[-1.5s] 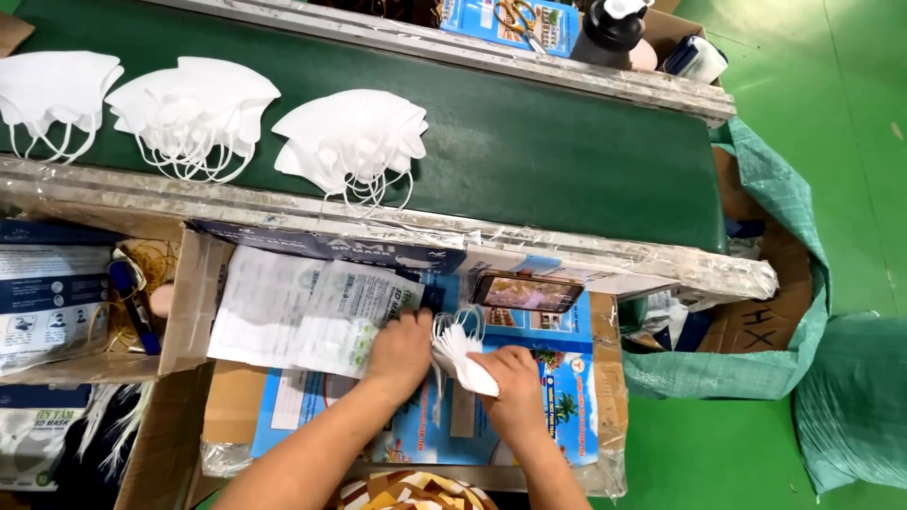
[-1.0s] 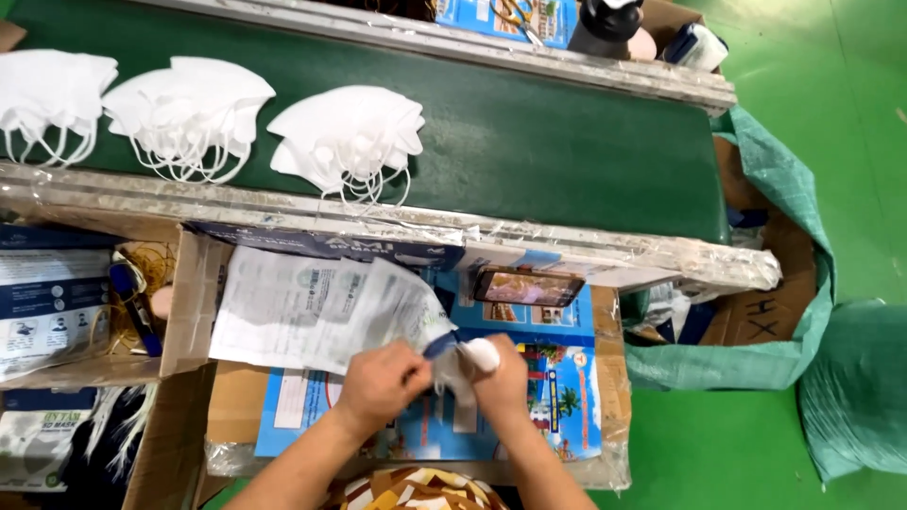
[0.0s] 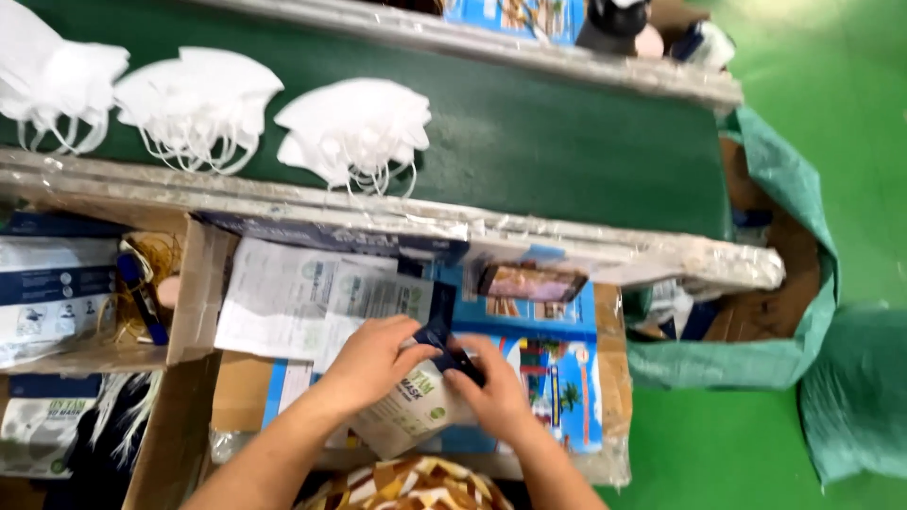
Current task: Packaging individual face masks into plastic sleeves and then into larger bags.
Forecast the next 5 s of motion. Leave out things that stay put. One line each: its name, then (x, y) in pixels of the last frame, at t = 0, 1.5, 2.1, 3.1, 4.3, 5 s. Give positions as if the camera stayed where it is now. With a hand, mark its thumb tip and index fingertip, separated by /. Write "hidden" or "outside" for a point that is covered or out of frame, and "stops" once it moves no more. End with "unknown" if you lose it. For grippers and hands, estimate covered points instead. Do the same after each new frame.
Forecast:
stack of white folded masks: (354, 126) (354, 126) (354, 126) (354, 126) (443, 149) (423, 185)
white and navy mask pouch: (414, 399) (675, 201) stops
white and navy mask pouch: (383, 305) (451, 382) (320, 337) (311, 302) hidden hidden
left hand: (423, 342)/(419, 343) (437, 424)/(426, 369) (293, 374)/(261, 341) (293, 390)/(247, 352) (477, 193)/(478, 148) (414, 209)/(415, 191)
right hand: (444, 388)/(446, 370) (449, 341)/(460, 316) (345, 394)/(346, 342) (325, 390)/(324, 337) (413, 372)/(418, 359) (462, 356)/(456, 332)

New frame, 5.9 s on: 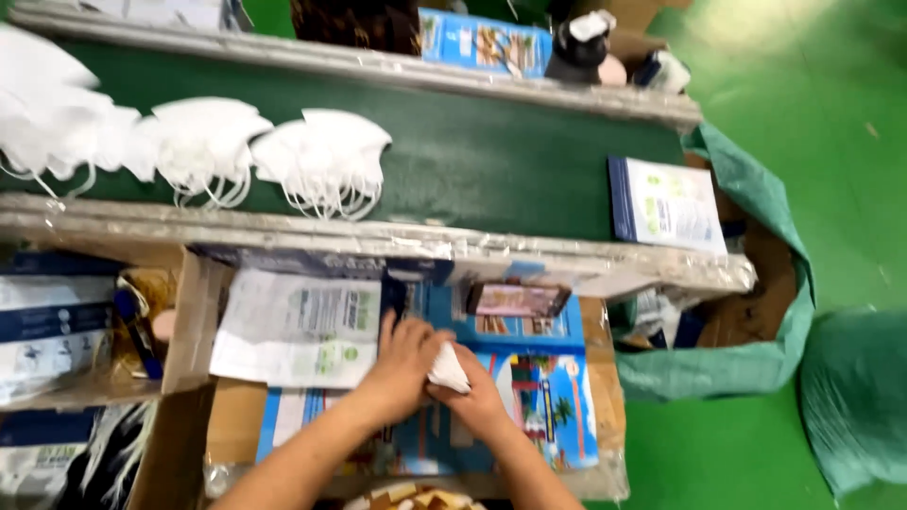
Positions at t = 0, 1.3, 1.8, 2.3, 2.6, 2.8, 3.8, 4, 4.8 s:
stack of white folded masks: (448, 368) (441, 356) (419, 383) hidden hidden hidden hidden hidden hidden
stack of white folded masks: (323, 154) (323, 154) (323, 154) (323, 154) (323, 154) (323, 154) (479, 287) (461, 331) (435, 364)
white and navy mask pouch: (305, 329) (372, 333) (384, 377) (370, 386) (398, 401) (410, 414) hidden hidden hidden
left hand: (435, 389)/(450, 332) (386, 380)/(389, 367) (400, 347)/(396, 326) (409, 355)/(408, 357) (418, 359)/(412, 351) (431, 374)/(426, 369) (448, 289)/(454, 263) (410, 346)/(413, 294) (428, 378)/(440, 320)
right hand: (428, 389)/(438, 342) (420, 361)/(429, 352) (410, 401)/(410, 380) (410, 426)/(408, 414) (439, 384)/(438, 358) (442, 382)/(440, 378) (520, 334)/(530, 296) (473, 354)/(481, 326) (421, 380)/(429, 345)

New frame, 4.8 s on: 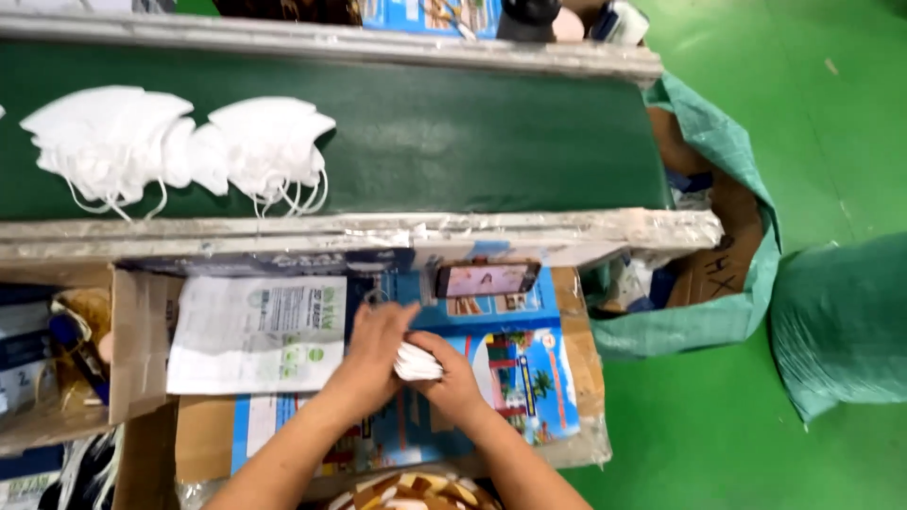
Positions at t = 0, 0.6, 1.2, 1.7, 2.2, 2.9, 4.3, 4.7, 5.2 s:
stack of white folded masks: (417, 361) (478, 335) (427, 360) (388, 386) (443, 357) (426, 372) hidden hidden hidden
stack of white folded masks: (266, 144) (266, 144) (266, 144) (266, 144) (266, 144) (266, 144) (408, 157) (437, 153) (426, 358)
white and navy mask pouch: (269, 334) (296, 330) (339, 314) (360, 325) (378, 326) (390, 409) (662, 134) stops
left hand: (412, 374)/(419, 315) (394, 361)/(388, 343) (386, 359)/(382, 356) (406, 379)/(401, 352) (396, 369)/(389, 364) (392, 365)/(388, 359) (440, 209)/(416, 156) (422, 179)/(418, 163) (401, 379)/(387, 295)
right hand: (405, 376)/(411, 340) (490, 349)/(487, 341) (428, 366)/(430, 353) (399, 391)/(405, 372) (426, 357)/(433, 348) (423, 397)/(413, 383) (553, 309)/(533, 291) (520, 339)/(513, 320) (437, 388)/(460, 332)

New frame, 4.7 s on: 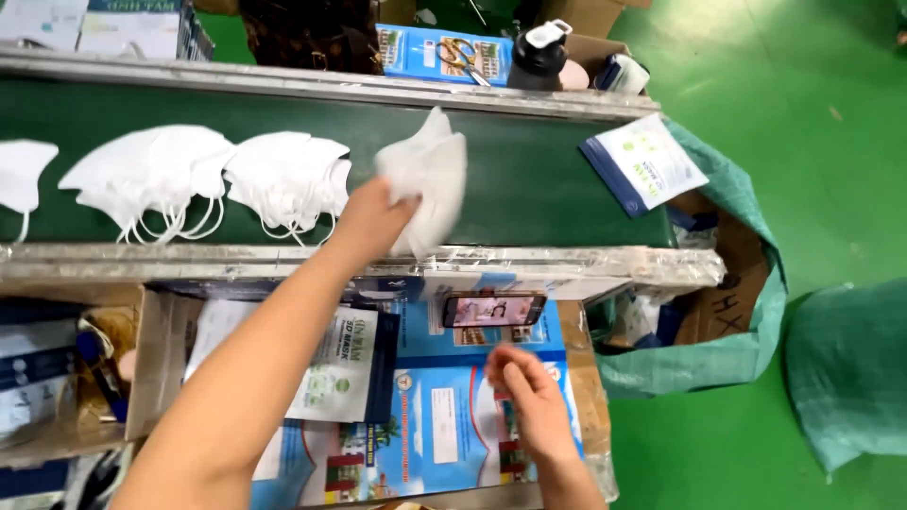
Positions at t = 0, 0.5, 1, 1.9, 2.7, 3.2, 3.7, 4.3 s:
stack of white folded masks: (424, 181) (411, 382) (432, 394) (396, 430) (412, 393) hidden hidden hidden
white and navy mask pouch: (305, 361) (305, 361) (305, 361) (300, 354) (377, 430) (386, 430) (428, 357) (614, 158)
white and navy mask pouch: hidden hidden hidden hidden (352, 359) (352, 359) (352, 359) (279, 355)
left hand: (413, 205)/(409, 189) (386, 403)/(375, 318) (410, 413)/(422, 358) (369, 373)/(364, 370) (377, 374)/(375, 365) (382, 385)/(381, 379) (357, 373)/(349, 346) (355, 421)/(370, 377)
right hand: (508, 363)/(501, 344) (424, 412)/(448, 355) (432, 412)/(424, 389) (405, 425)/(405, 394) (401, 422)/(398, 397) (406, 419)/(407, 400) (484, 371)/(477, 370) (431, 395)/(435, 372)

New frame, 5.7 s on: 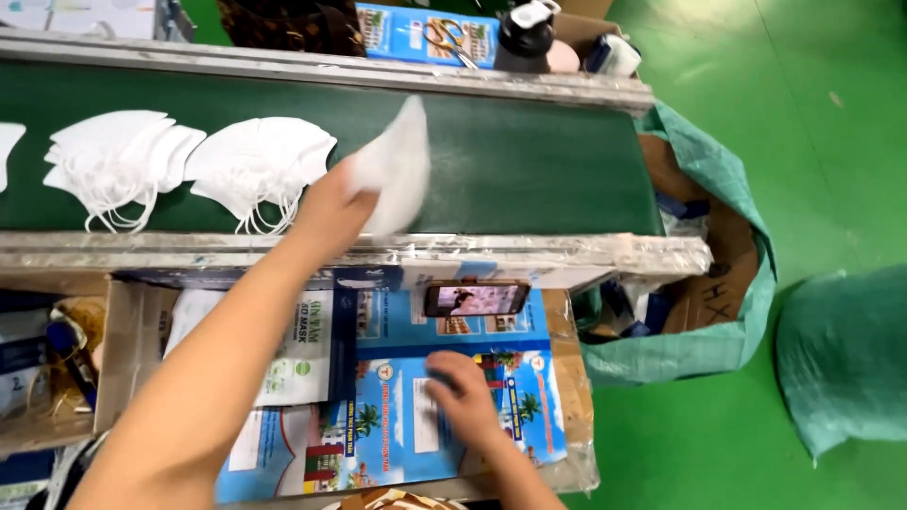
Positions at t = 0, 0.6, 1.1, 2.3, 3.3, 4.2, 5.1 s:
stack of white folded masks: (393, 170) (397, 390) (417, 374) (399, 405) (399, 384) hidden hidden
stack of white folded masks: (262, 163) (262, 163) (262, 163) (262, 163) (262, 163) (262, 163) (379, 311)
white and navy mask pouch: (276, 347) (276, 347) (276, 347) (260, 343) (355, 428) (350, 425) (557, 166)
left hand: (375, 201)/(373, 169) (376, 418)/(379, 341) (388, 389)/(395, 341) (351, 346)/(344, 345) (363, 366)/(363, 366) (386, 374)/(378, 371) (364, 338)/(375, 314)
right hand: (432, 385)/(434, 361) (396, 418)/(426, 346) (415, 391)/(412, 363) (410, 417)/(406, 390) (409, 411)/(400, 402) (427, 401)/(433, 404) (449, 360)/(448, 311)

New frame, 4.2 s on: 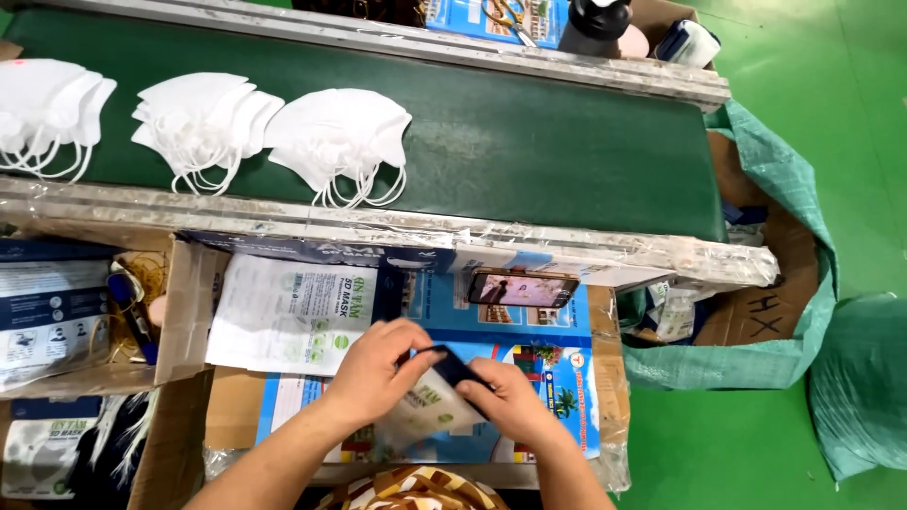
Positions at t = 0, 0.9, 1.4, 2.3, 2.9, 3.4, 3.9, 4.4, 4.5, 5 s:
stack of white folded masks: (340, 135) (436, 291) (450, 370) (455, 373) (456, 362) (454, 380) (631, 469) (451, 378) (450, 379) (454, 360)
single white folded mask: hidden (334, 150) (334, 150) (507, 151) hidden hidden hidden hidden hidden hidden
white and navy mask pouch: (425, 399) (708, 152) (708, 152) hidden hidden hidden hidden hidden hidden hidden
white and navy mask pouch: (300, 315) (300, 315) (300, 315) (300, 315) (300, 315) (300, 315) (319, 314) (335, 320) (340, 319) (383, 347)
left hand: (432, 354)/(423, 350) (411, 316)/(421, 293) (425, 392)/(454, 316) (475, 176)/(476, 169) (409, 391)/(409, 302) (434, 385)/(457, 335) (395, 349)/(390, 314) (394, 328)/(389, 323) (395, 328)/(388, 323) (427, 372)/(418, 372)
right hand: (462, 385)/(467, 389) (495, 346)/(494, 297) (440, 394)/(473, 323) (460, 381)/(457, 365) (456, 388)/(470, 351) (441, 397)/(452, 352) (522, 393)/(504, 378) (466, 396)/(458, 369) (451, 399)/(450, 375) (441, 375)/(439, 366)

